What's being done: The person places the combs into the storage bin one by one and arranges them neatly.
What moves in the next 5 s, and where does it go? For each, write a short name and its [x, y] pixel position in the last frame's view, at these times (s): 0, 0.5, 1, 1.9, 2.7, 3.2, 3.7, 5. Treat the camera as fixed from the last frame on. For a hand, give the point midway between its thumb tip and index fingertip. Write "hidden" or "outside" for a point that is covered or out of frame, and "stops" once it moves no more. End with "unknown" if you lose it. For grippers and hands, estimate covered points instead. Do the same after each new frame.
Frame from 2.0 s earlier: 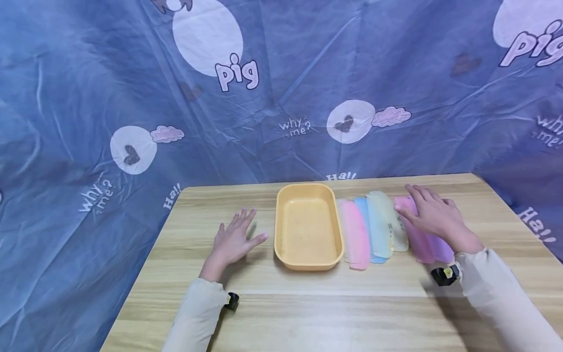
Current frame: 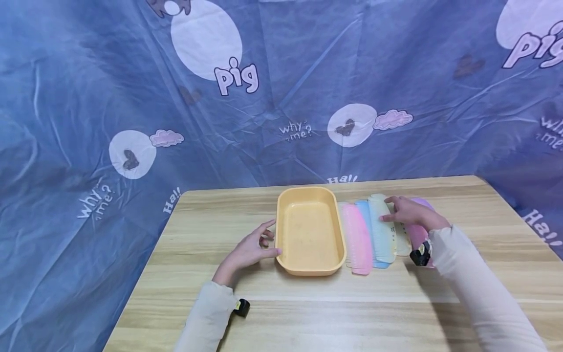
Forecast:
pale yellow comb: [382, 228] [383, 229] [385, 229] [386, 233] [386, 233] [386, 233] [387, 231] [362, 205]
right hand: [390, 211] [386, 209] [385, 210] [384, 213] [384, 213] [384, 210] [385, 208] [377, 181]

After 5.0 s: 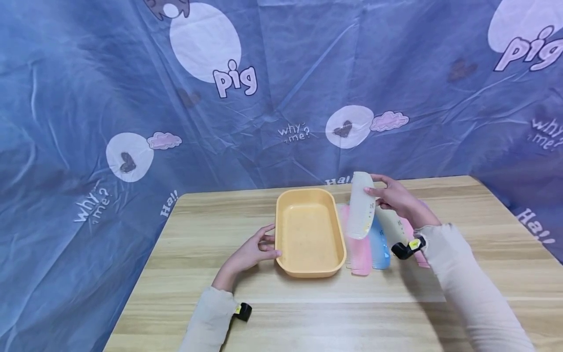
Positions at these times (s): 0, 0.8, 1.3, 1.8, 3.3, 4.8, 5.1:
pale yellow comb: [361, 205] [316, 212] [301, 221] [296, 228] [300, 239] stops
right hand: [375, 181] [334, 187] [316, 195] [307, 203] [308, 214] [354, 183] [365, 185]

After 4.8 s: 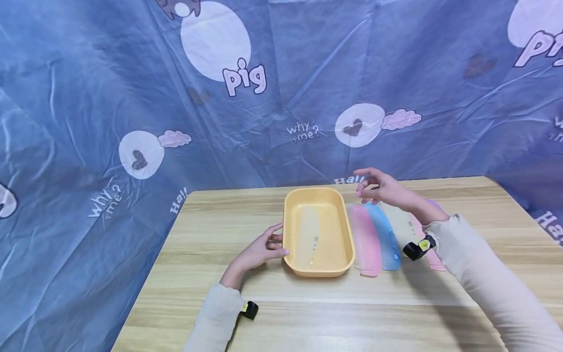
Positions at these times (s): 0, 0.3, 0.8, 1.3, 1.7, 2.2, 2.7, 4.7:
purple comb: [435, 206] [435, 206] [435, 206] [435, 206] [435, 206] [435, 206] [439, 233] hidden
right hand: [363, 183] [375, 185] [399, 188] [434, 192] [448, 202] [448, 209] [452, 213] unknown

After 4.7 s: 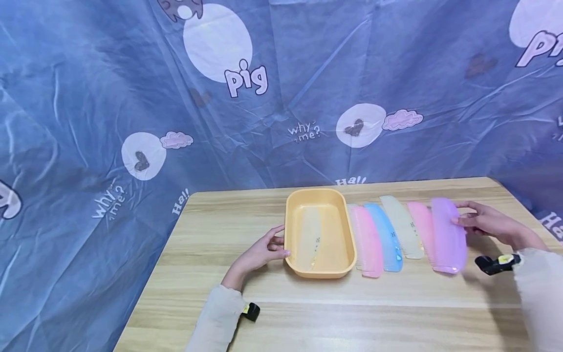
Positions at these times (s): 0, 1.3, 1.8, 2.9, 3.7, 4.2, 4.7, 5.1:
purple comb: hidden [394, 216] [366, 211] [343, 225] [338, 229] [337, 231] [337, 232] [330, 239]

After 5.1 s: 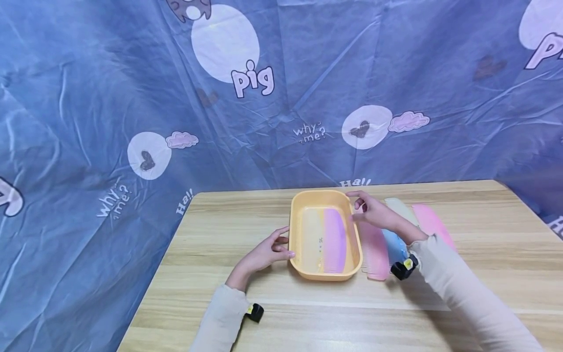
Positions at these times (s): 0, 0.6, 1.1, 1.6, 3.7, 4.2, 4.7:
pink comb: [434, 226] [434, 226] [434, 226] [434, 226] [443, 238] stops
right hand: [354, 208] [360, 203] [379, 199] [403, 193] [436, 215] unknown

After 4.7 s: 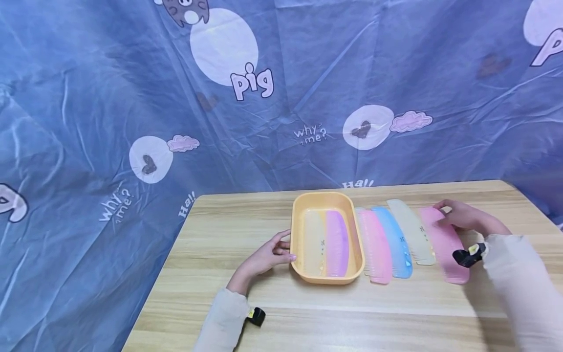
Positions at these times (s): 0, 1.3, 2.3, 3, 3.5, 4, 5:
pink comb: [446, 244] hidden [407, 212] [364, 216] [347, 227] [342, 233] [340, 236]

